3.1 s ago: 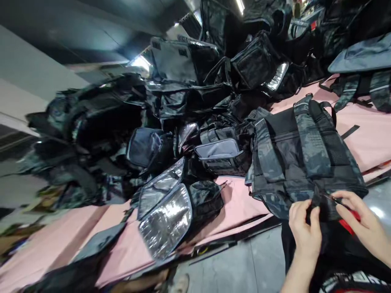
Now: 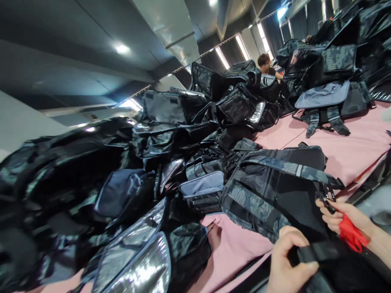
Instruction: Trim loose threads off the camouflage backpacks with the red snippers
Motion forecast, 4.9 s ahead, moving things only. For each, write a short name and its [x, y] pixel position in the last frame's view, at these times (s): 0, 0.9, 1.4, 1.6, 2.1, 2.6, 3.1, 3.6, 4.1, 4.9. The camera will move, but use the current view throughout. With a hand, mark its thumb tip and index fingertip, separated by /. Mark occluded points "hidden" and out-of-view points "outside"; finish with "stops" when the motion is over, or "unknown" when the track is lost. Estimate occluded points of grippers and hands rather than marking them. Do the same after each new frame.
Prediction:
red thread snippers: [343, 223] [333, 240] [331, 241] [331, 238] [327, 243] [330, 235] [330, 224] [333, 225] [340, 235] [337, 248]
left hand: [312, 263]/[302, 257] [323, 245]/[321, 244] [315, 242]/[318, 249] [316, 243]/[317, 257] [314, 240]/[314, 247] [308, 234]/[310, 222] [299, 224]/[307, 228] [302, 223]/[311, 225] [285, 216]/[286, 207] [287, 222]/[297, 213]
right hand: [326, 201]/[319, 208] [314, 214]/[321, 224] [312, 218]/[316, 220] [311, 221]/[314, 222] [309, 219]/[310, 222] [310, 223]/[314, 227] [322, 226]/[314, 216] [321, 224]/[314, 217] [327, 239]/[322, 223] [323, 246]/[312, 238]

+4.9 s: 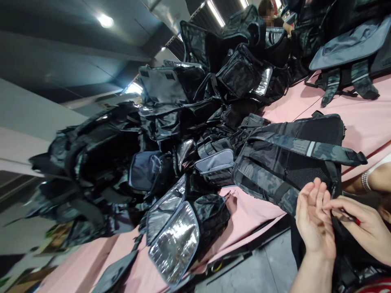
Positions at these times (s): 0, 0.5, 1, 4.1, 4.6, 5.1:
black and camouflage backpack: [291, 163] [292, 162] [291, 162] [292, 167] [294, 150] [296, 150]
red thread snippers: [353, 219] [346, 226] [365, 214] hidden hidden [350, 215]
left hand: [298, 194]/[309, 186] [300, 195]/[316, 184] [338, 211]/[334, 198] [277, 207]/[285, 209] [220, 264]/[216, 263] [325, 225]/[321, 200]
right hand: [336, 216]/[325, 209] [339, 220]/[322, 210] [339, 203]/[336, 191] unknown

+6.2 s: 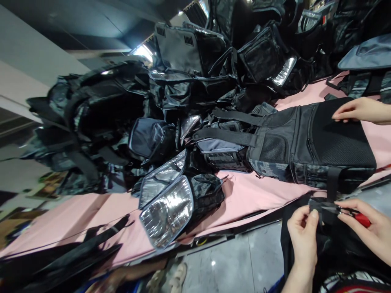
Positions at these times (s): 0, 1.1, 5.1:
black and camouflage backpack: [313, 145] [314, 141] [310, 179]
red thread snippers: [354, 216] [354, 216] [337, 195]
left hand: [316, 211]/[319, 213] [329, 220]/[328, 222] [299, 190]/[303, 193]
right hand: [339, 216]/[335, 205] [336, 212]/[332, 210] [330, 199]/[327, 190]

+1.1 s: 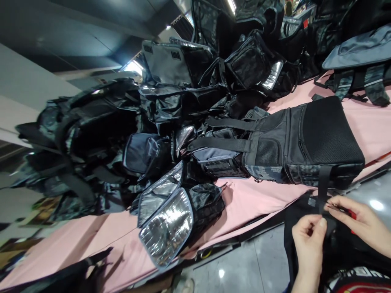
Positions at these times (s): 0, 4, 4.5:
black and camouflage backpack: [304, 142] [304, 180] [314, 175]
red thread snippers: [348, 213] [331, 193] [327, 197]
left hand: [324, 220]/[325, 222] [295, 192]/[299, 194] [293, 191]/[297, 194]
right hand: [331, 211]/[328, 209] [325, 198]/[322, 189] [322, 200]/[317, 194]

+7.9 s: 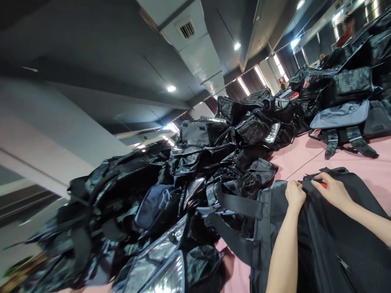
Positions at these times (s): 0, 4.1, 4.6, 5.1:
black and camouflage backpack: [318, 236] hidden [290, 230] [294, 226]
red thread snippers: [321, 184] hidden hidden outside

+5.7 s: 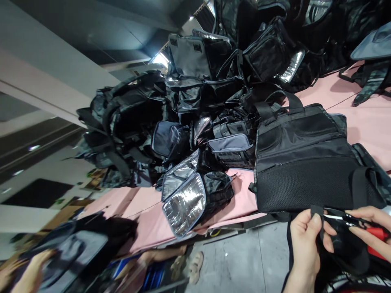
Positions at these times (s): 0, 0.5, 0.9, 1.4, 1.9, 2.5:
red thread snippers: [367, 227] [376, 227] [369, 219] [365, 226] [374, 225] [361, 226]
left hand: [319, 214]/[327, 216] [322, 214]/[327, 216] [322, 219]/[326, 222] [327, 220]/[331, 226] [329, 224]/[333, 228] [337, 223]/[334, 227]
right hand: [353, 233]/[345, 215] [357, 229]/[353, 215] [357, 220]/[352, 210] [353, 229]/[346, 216] [358, 222]/[350, 213] [341, 214]/[344, 218]

